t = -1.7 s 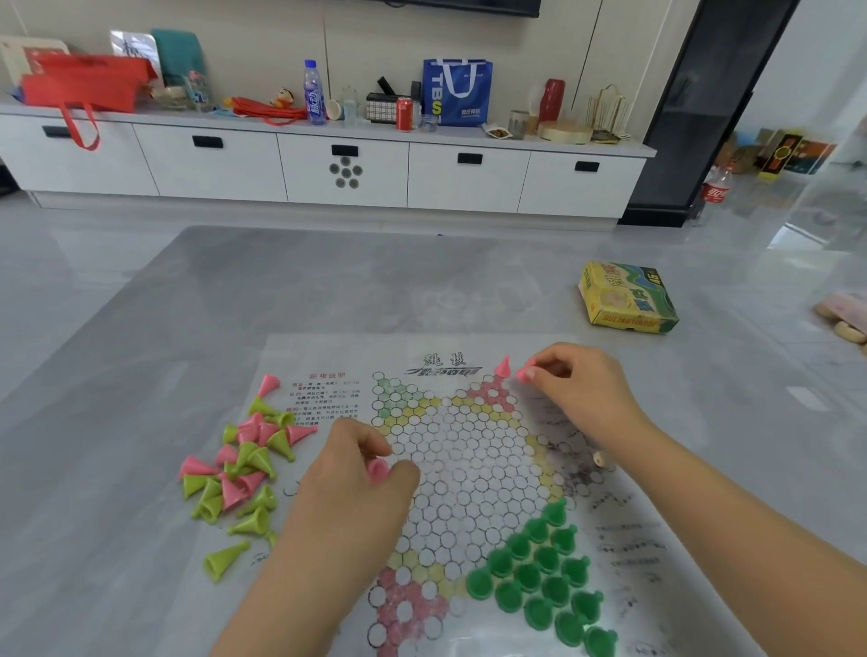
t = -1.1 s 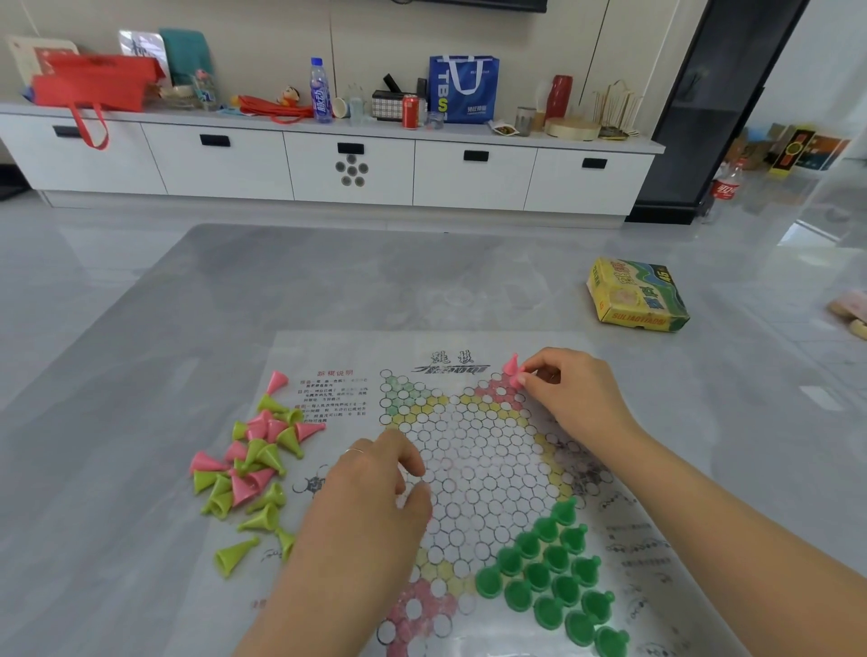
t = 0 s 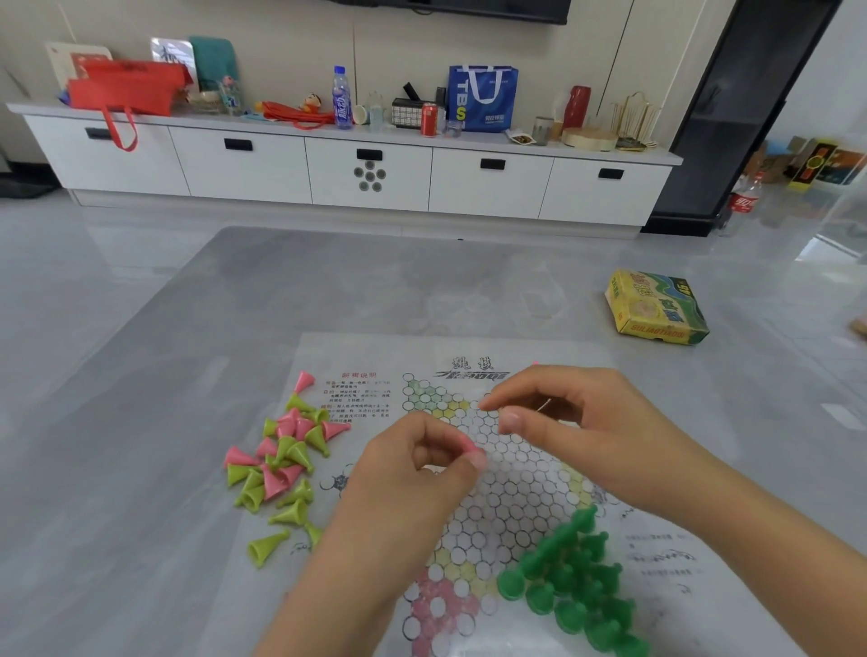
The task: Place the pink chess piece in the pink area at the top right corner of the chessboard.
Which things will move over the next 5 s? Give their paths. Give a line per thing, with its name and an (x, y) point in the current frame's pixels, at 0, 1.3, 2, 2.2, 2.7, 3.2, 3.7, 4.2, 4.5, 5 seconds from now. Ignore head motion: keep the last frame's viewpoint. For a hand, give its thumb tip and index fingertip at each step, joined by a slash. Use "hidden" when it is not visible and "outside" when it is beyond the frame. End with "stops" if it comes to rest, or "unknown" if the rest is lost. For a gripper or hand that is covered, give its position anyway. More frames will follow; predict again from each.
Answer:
pink cone game piece: (470, 448) (515, 374) stops
pink cone game piece: hidden (394, 470) (387, 437) (406, 430) (440, 427) (458, 400) (561, 394) (543, 398) stops
pink cone game piece: hidden (374, 481) (375, 478) (381, 478) (415, 480) (410, 482) (411, 439) (413, 434) (418, 455) (418, 450)
left hand: (483, 442)/(478, 444) (413, 430)/(413, 413) (398, 411)/(414, 405) (408, 421)/(424, 401) (433, 432)/(436, 415) (428, 423)/(442, 414) (439, 439)/(463, 421) (431, 443)/(466, 412) (423, 444)/(463, 414) (423, 446)/(458, 412)
right hand: (492, 419)/(473, 412) (516, 357)/(513, 374) (519, 361)/(516, 377) (524, 342)/(511, 351) (443, 402)/(428, 409) (457, 379)/(450, 393) (564, 380)/(557, 394) (547, 382)/(539, 396) stops

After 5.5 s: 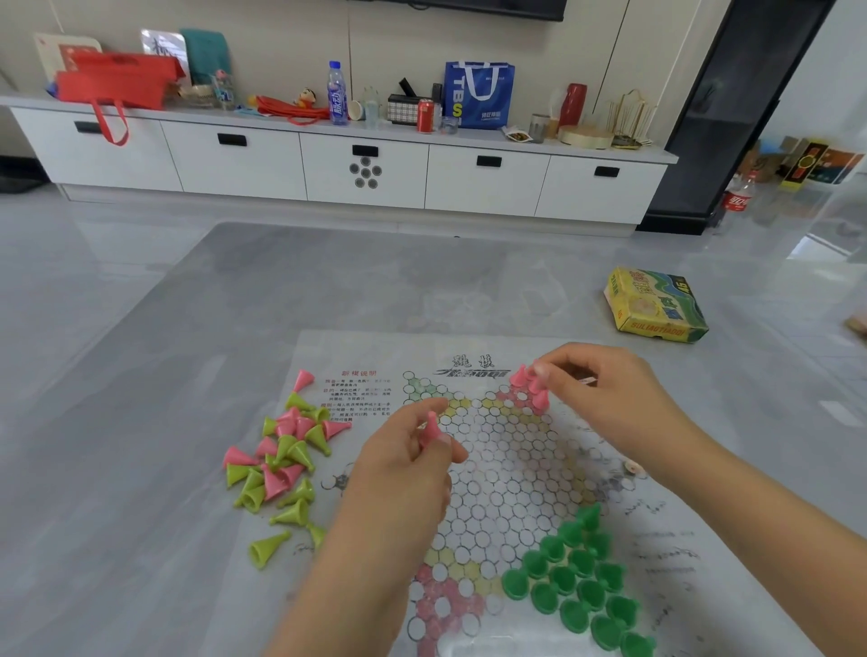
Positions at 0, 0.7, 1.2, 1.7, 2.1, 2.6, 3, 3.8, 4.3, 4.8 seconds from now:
pink cone game piece: (431, 429) (364, 410) hidden hidden hidden hidden hidden hidden hidden hidden
pink cone game piece: hidden hidden hidden hidden hidden hidden hidden (255, 409) (470, 314) (564, 370)
left hand: (442, 430)/(455, 385) (358, 423)/(316, 354) (218, 415)/(199, 365) (183, 408)/(180, 362) (179, 413)/(174, 362) (179, 411)/(176, 360) (188, 413)/(185, 362) (247, 396)/(298, 378) (338, 415)/(387, 410) (467, 422)/(470, 451)
right hand: (522, 373)/(508, 380) (362, 401)/(351, 410) (280, 402)/(273, 397) (279, 425)/(278, 426) (264, 419)/(253, 425) (274, 430)/(260, 432) (277, 423)/(267, 419) (248, 423)/(229, 398) (468, 317)/(460, 324) (564, 362)/(562, 360)

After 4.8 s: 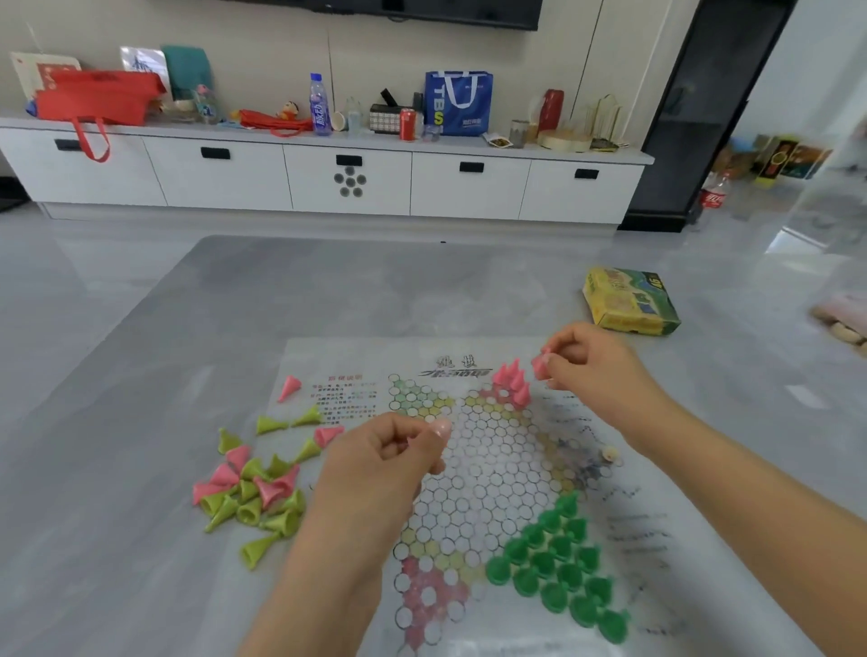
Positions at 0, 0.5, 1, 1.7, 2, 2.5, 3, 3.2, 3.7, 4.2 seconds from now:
pink cone game piece: (540, 366) (487, 374) (486, 384) stops
pink cone game piece: hidden hidden hidden (418, 416) (428, 419) (490, 357) (505, 385) stops
pink cone game piece: hidden hidden hidden (420, 446) (426, 455) (420, 445) (416, 436) (418, 423) stops
left hand: (446, 417)/(449, 444) (421, 414)/(452, 402) (416, 415)/(447, 404) (404, 392)/(421, 410) (412, 390)/(430, 406) (411, 448)/(419, 426) (413, 426)/(431, 412) (415, 415)/(434, 413) (412, 412)/(431, 414) (401, 392)/(434, 423)
right hand: (541, 358)/(539, 356) (484, 363)/(488, 362) (480, 375)/(485, 369) (447, 389)/(429, 393) (430, 395)/(414, 401) (496, 342)/(492, 348) (505, 363)/(502, 372) (506, 366)/(501, 376) (504, 365)/(499, 375) (486, 344)/(478, 356)

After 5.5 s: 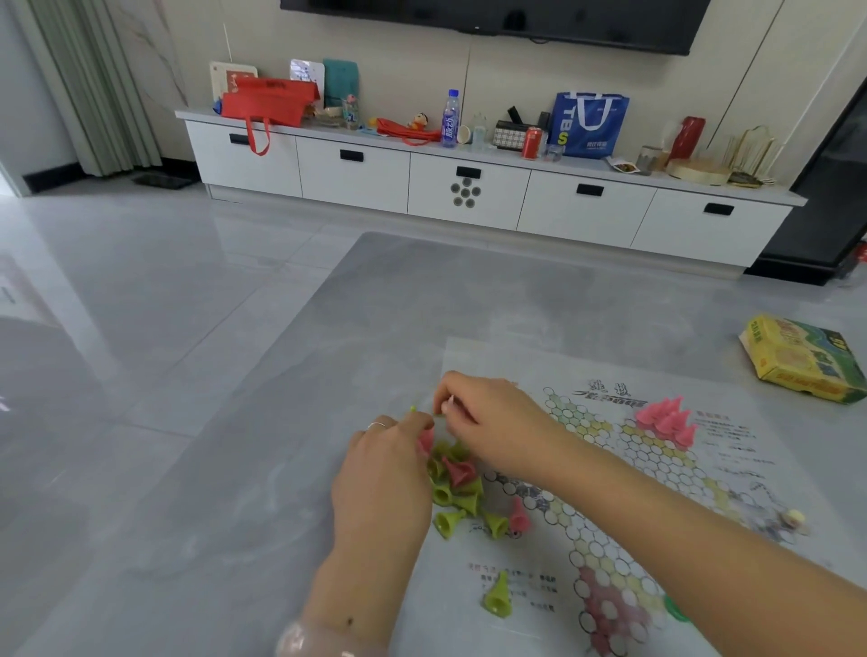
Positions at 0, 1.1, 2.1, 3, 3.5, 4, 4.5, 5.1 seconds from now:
pink cone game piece: hidden (673, 357) (697, 451) stops
pink cone game piece: hidden hidden hidden (762, 427) (720, 403) (682, 437) stops
pink cone game piece: hidden (410, 421) (597, 437) (603, 439) (622, 449) stops
left hand: (406, 437)/(428, 410) (395, 412)/(406, 405) (592, 428)/(607, 428) (601, 424)/(613, 425) (621, 439)/(637, 434) (619, 436)/(642, 433) (619, 436)/(638, 432) (630, 437)/(598, 440)
right hand: (447, 399)/(432, 412) (682, 366)/(676, 364) (698, 444)/(694, 440) (756, 431)/(743, 422) (709, 399)/(704, 394) (678, 422)/(668, 426) (666, 428)/(658, 429) (616, 422)/(596, 427)

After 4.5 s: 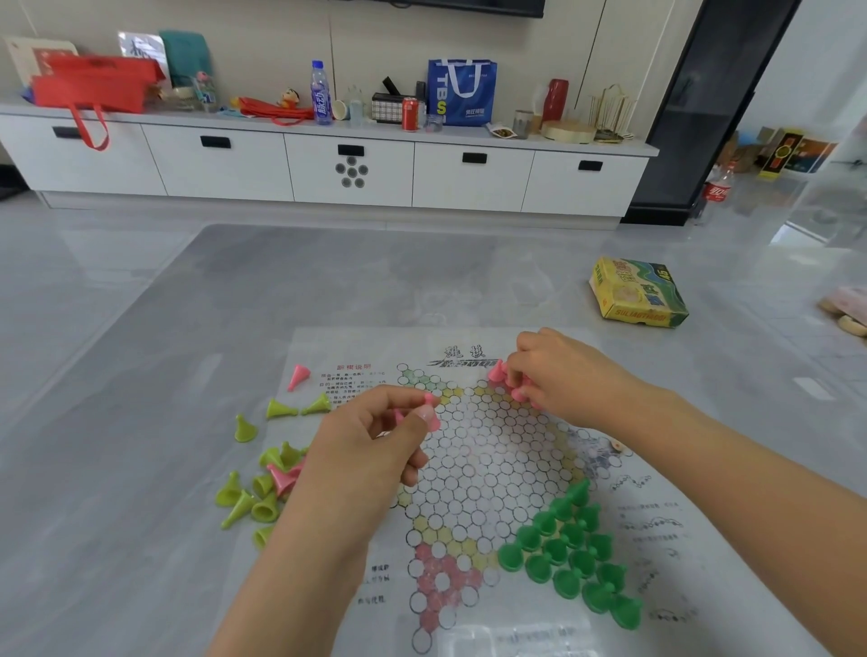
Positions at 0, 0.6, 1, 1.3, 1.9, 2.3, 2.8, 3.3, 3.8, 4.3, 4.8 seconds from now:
pink cone game piece: hidden hidden (291, 475) (290, 473) (406, 346) (507, 348) (501, 387) stops
pink cone game piece: (431, 417) (427, 423) (287, 393) (218, 404) (260, 397) (325, 392) (370, 411) (369, 410) (366, 408) (402, 410) (401, 388)
pink cone game piece: (400, 417) (402, 418) (263, 399) (269, 403) (280, 411) (287, 416) (325, 419) (324, 417) (323, 416) (344, 429) (336, 440)
left hand: (430, 405)/(444, 397) (436, 404)/(406, 413) (283, 385)/(290, 379) (227, 391)/(240, 386) (283, 392)/(291, 403) (332, 395)/(340, 407) (375, 410)/(374, 404) (376, 407)/(374, 404) (373, 407)/(373, 403) (409, 405)/(376, 414) (378, 398)/(369, 402)
right hand: (508, 382)/(503, 384) (417, 392)/(407, 400) (353, 434)/(340, 432) (304, 455)/(276, 447) (401, 353)/(400, 335) (513, 339)/(504, 342) (501, 370)/(492, 378) (499, 371)/(491, 378) (492, 376)/(491, 377) (394, 397)/(382, 406) (418, 359)/(415, 370)

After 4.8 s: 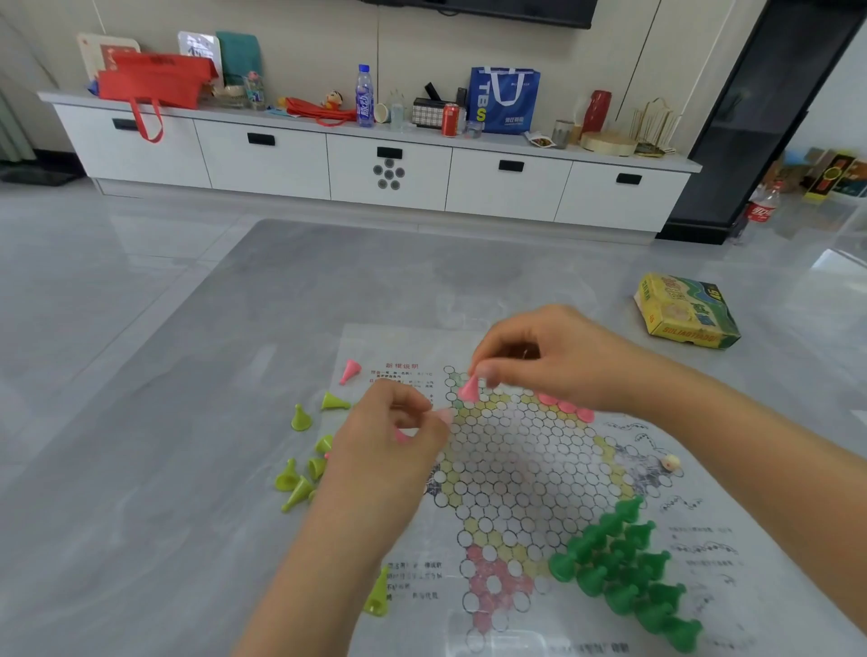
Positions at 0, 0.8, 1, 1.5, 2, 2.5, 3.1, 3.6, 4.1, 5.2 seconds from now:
pink cone game piece: (469, 390) (531, 386) stops
pink cone game piece: (401, 436) (409, 437) (410, 437) (415, 437) (356, 423) (285, 407) (278, 406) (281, 404) (334, 408) (447, 420)
pink cone game piece: (351, 370) (351, 370) (351, 370) (351, 370) (352, 367) (347, 354) (300, 367) (301, 370) (351, 377) (468, 398)
pink cone game piece: (387, 421) (387, 421) (387, 421) (387, 421) (387, 421) (387, 421) (387, 421) (382, 429) (440, 425) (594, 428)
left hand: (442, 398)/(434, 401) (403, 427)/(431, 423) (403, 430)/(429, 425) (412, 429)/(435, 420) (334, 392)/(359, 385) (308, 377)/(319, 368) (308, 356)/(334, 367) (306, 365)/(330, 359) (354, 374)/(377, 360) (473, 393)/(491, 381)
right hand: (481, 363)/(478, 374) (537, 372)/(530, 384) (536, 374)/(533, 384) (526, 349)/(524, 355) (360, 367)/(336, 362) (334, 350)/(345, 353) (355, 352)/(346, 373) (375, 410)/(380, 420) (440, 431)/(423, 430) (590, 425)/(594, 424)

